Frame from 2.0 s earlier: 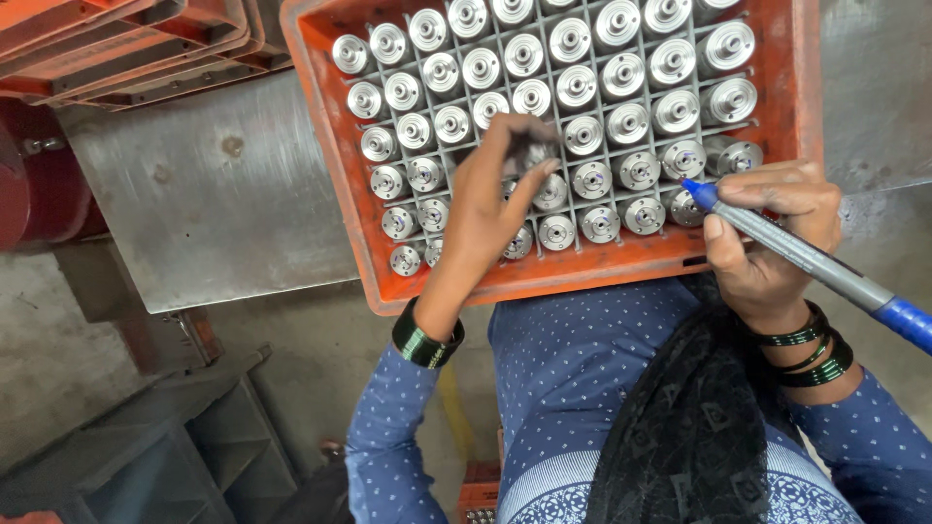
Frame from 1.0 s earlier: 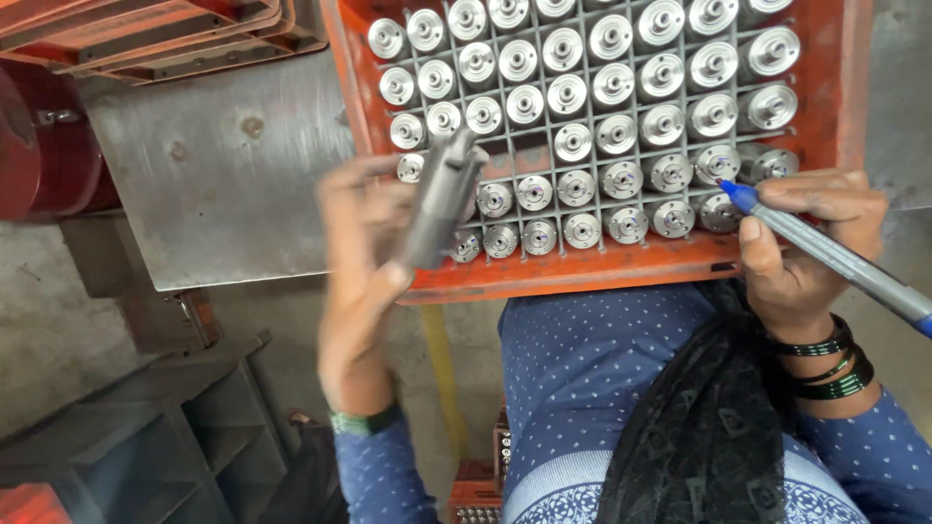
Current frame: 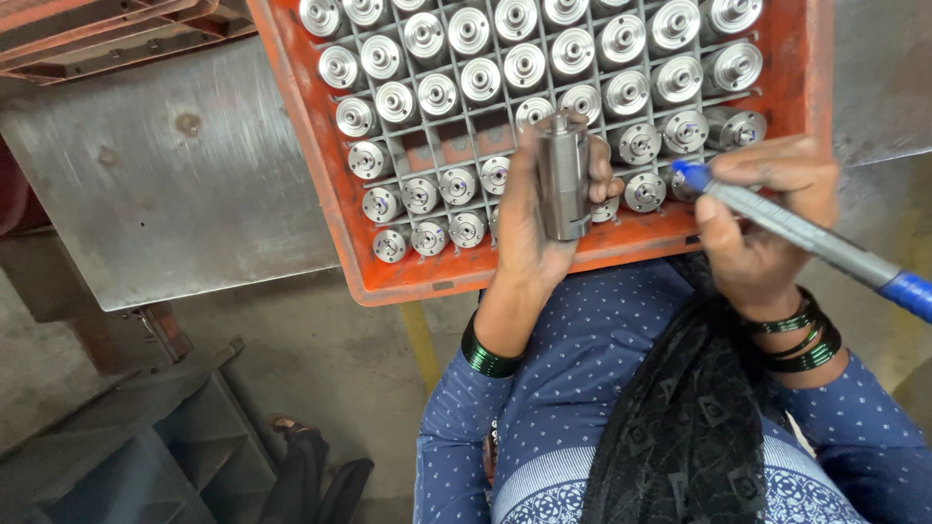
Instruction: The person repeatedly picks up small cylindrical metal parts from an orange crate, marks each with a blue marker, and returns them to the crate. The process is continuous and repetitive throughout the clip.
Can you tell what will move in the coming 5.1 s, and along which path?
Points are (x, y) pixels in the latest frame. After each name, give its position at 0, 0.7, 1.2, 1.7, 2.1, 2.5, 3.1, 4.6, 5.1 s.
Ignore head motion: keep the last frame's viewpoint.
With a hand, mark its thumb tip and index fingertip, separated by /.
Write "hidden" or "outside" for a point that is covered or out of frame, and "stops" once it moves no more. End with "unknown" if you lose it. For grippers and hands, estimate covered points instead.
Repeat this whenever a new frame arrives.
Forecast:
blue and grey marker: (804, 237) (686, 275) outside outside (881, 191) (785, 210) (733, 265) (761, 231) (745, 241)
cylindrical metal part: (368, 159) (368, 159) (368, 159) (376, 154) (368, 206) (560, 181) (566, 196) (483, 123) (487, 126)
left hand: (518, 127)/(582, 133) (541, 140)/(580, 133) (409, 139)/(360, 95) (381, 167)/(358, 126) (373, 205)/(357, 143) (518, 120)/(586, 136) (548, 141)/(567, 143) (500, 141)/(478, 103) (459, 202)/(438, 150)
right hand: (695, 197)/(734, 178) (619, 242)/(650, 213) unknown

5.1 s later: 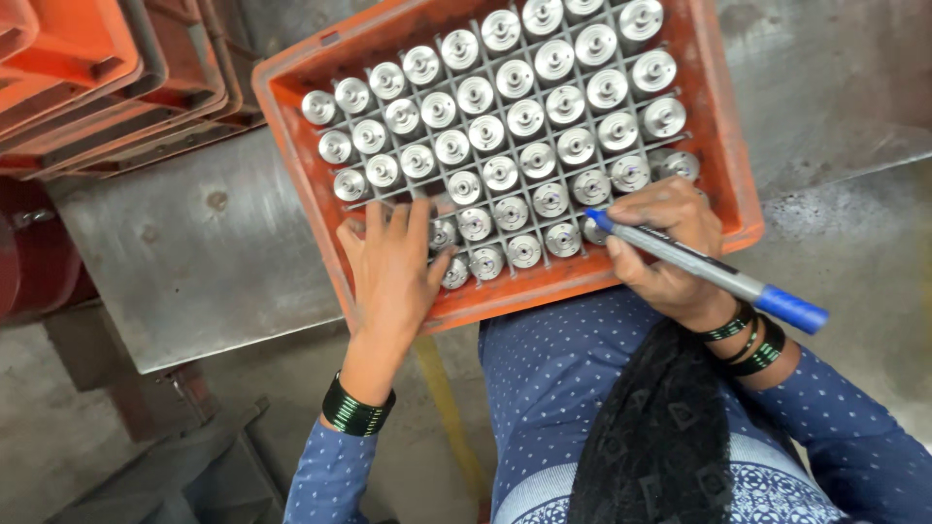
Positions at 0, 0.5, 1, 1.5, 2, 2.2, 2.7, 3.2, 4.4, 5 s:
blue and grey marker: (705, 268) (714, 256) (726, 254) (667, 291) (644, 293) (646, 310) (691, 281) (697, 263) (650, 273) (650, 264)
cylindrical metal part: (440, 233) (424, 224) (516, 224) (522, 231) (515, 232) (520, 229) (464, 228) (425, 201) (524, 263) (426, 196)
left hand: (450, 251)/(427, 207) (416, 245)/(394, 204) (479, 180)/(537, 192) (496, 189)/(521, 183) (473, 186)/(518, 184) (479, 185)/(518, 181) (431, 192)/(454, 176) (434, 200)/(396, 179) (488, 247)/(501, 207) (429, 217)/(405, 188)
right hand: (609, 231)/(631, 214) (614, 226)/(637, 205) (625, 223)/(652, 205) (571, 252)/(586, 237) (563, 261)/(566, 247) (560, 271)/(565, 257) (593, 245)/(615, 231) (599, 233)/(617, 214) (583, 246)/(604, 220) (587, 235)/(604, 211)

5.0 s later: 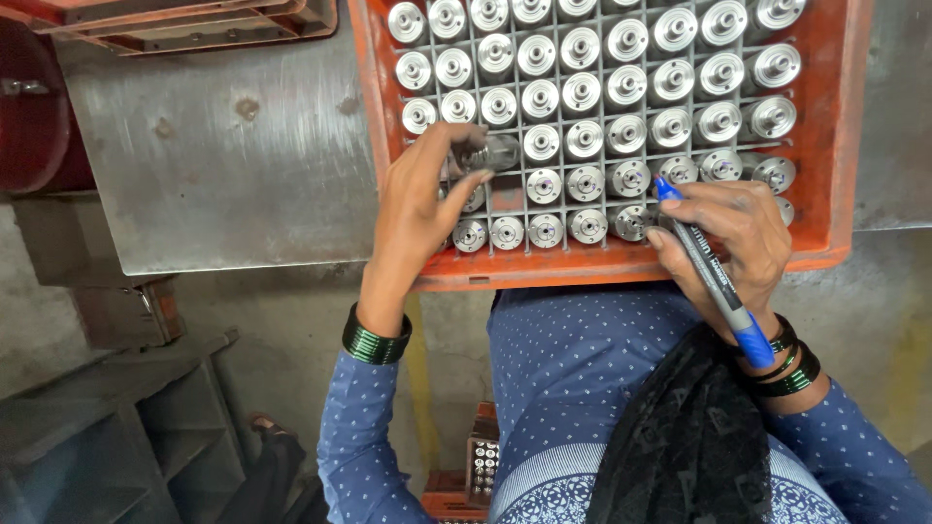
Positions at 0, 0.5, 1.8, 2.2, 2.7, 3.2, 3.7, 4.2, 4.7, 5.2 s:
blue and grey marker: (714, 271) (712, 268) (771, 275) (711, 293) (703, 317) (747, 287) (749, 271) (754, 272) (764, 275) (719, 306)
cylindrical metal part: (469, 194) (472, 192) (574, 202) (584, 213) (584, 206) (525, 188) (462, 153) stops
cylindrical metal part: (431, 199) (431, 199) (431, 199) (431, 199) (431, 199) (431, 199) (431, 199) (405, 190) (557, 192) (566, 217)
left hand: (491, 174)/(476, 138) (492, 200)/(470, 156) (524, 144)/(587, 148) (571, 160)/(584, 160) (556, 151)/(589, 160) (524, 158)/(508, 139) (441, 164)/(424, 130) (411, 227)/(359, 189) (522, 144)/(580, 142) (546, 168)/(584, 175)
right hand: (650, 228)/(681, 207) (650, 228)/(678, 204) (666, 225)/(693, 208) (620, 234)/(639, 221) (611, 253)/(631, 241) (652, 229)/(676, 217) (650, 220)/(681, 203) (653, 223)/(679, 206) (663, 223)/(692, 207) (620, 246)/(639, 232)

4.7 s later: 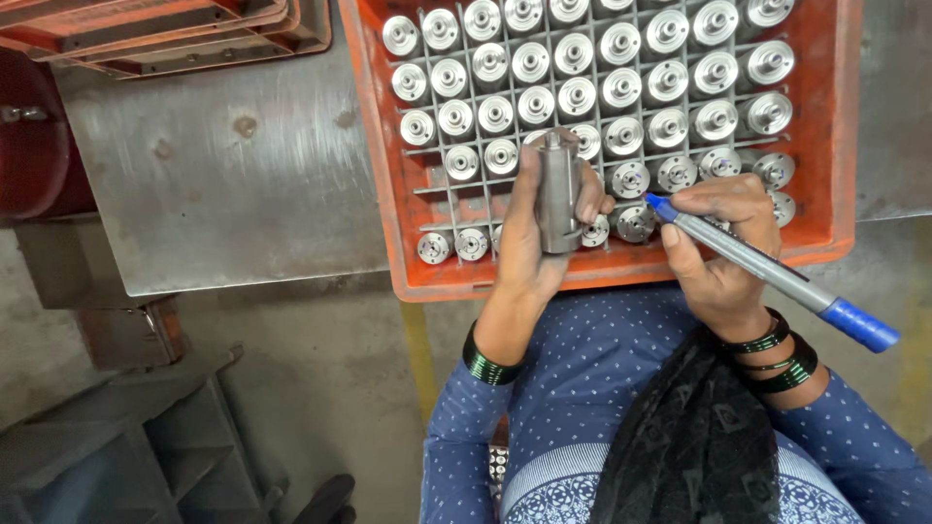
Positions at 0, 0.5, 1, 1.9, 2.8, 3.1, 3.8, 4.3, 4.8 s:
blue and grey marker: (769, 271) (725, 304) (708, 286) (754, 268) (763, 266) (760, 274) (748, 290) (705, 307) (713, 282)
cylindrical metal part: (558, 196) (567, 221) (568, 215) (418, 182) (424, 168) stops
cylindrical metal part: (545, 189) (545, 189) (545, 189) (545, 189) (544, 189) (556, 191) (566, 203) (576, 206) (576, 209)
left hand: (521, 150)/(579, 145) (545, 173)/(584, 178) (527, 156)/(573, 164) (435, 181)/(387, 166) (520, 198)/(563, 162) (534, 212)/(564, 167) (537, 163)/(571, 161) (545, 159)/(583, 154) (535, 154)/(582, 157)
right hand: (665, 223)/(694, 205) (623, 248)/(641, 233) (616, 243)/(630, 230) (646, 227)/(672, 207) (652, 225)/(682, 205) (653, 230)/(683, 213) (639, 246)/(661, 230) (615, 252)/(631, 239) (619, 233)/(640, 220)

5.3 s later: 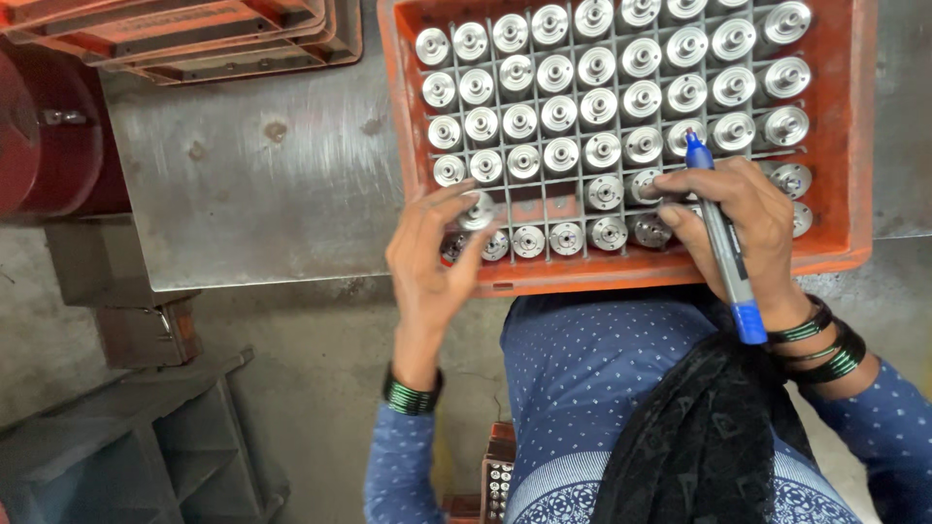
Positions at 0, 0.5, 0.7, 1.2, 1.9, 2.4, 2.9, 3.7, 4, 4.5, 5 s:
blue and grey marker: (724, 239) (632, 206) (644, 202) (737, 290) (749, 296) (728, 302) (744, 205) (745, 282) (722, 283) (724, 297) (738, 321)
cylindrical metal part: (473, 214) (455, 211) stops
cylindrical metal part: (604, 191) (606, 189) (607, 188) (595, 197) (601, 219) (596, 218) (489, 217) (489, 207) stops
cylindrical metal part: (648, 186) (648, 186) (648, 186) (648, 186) (648, 186) (648, 186) (648, 186) (622, 195) (609, 203) (613, 213) (615, 216)
left hand: (490, 224)/(465, 197) (463, 230)/(460, 202) (485, 202)/(449, 156) (554, 162)/(607, 151) (568, 163)/(614, 165) (560, 161)/(602, 168) (506, 230)/(485, 202) (570, 150)/(624, 149) (572, 158)/(611, 165) (605, 173)/(610, 168) (595, 168)/(612, 173)
right hand: (657, 204)/(670, 175) (601, 208)/(611, 167) (596, 221)/(608, 162) (673, 262)/(731, 215) (643, 239)/(666, 226) (634, 247)/(652, 237) (676, 194)/(701, 165) (651, 290)/(700, 242) (663, 253)/(706, 207) (641, 237)/(660, 228) (644, 262)/(662, 249)

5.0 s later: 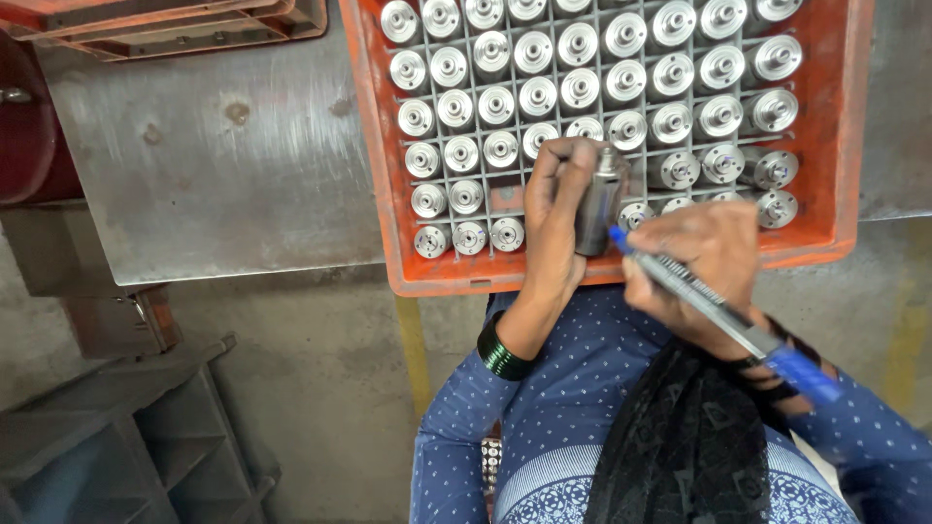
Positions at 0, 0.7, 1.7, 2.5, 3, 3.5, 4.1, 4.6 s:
blue and grey marker: (721, 313) (748, 200) (905, 156) (794, 230) (762, 277) (743, 273) (739, 288) (760, 187)
cylindrical metal part: (597, 204) (510, 202) hidden (505, 189) (505, 189) (505, 189) (505, 189) hidden
cylindrical metal part: (676, 169) (681, 170) (689, 149) (620, 178) (598, 196) (601, 196) (603, 194) (542, 196)
left hand: (577, 153)/(594, 157) (526, 233)/(509, 204) (550, 187)/(552, 165) (607, 144)/(620, 122) (583, 147)/(599, 150) (568, 137)/(616, 143) (599, 149)/(594, 142) (553, 214)/(542, 177)
right hand: (627, 252)/(646, 239) (683, 185)/(720, 152) (744, 143)/(827, 95) (724, 179)/(767, 145) (644, 223)/(679, 211) (638, 219)/(667, 207) (646, 231)/(680, 214) (707, 190)/(752, 145)

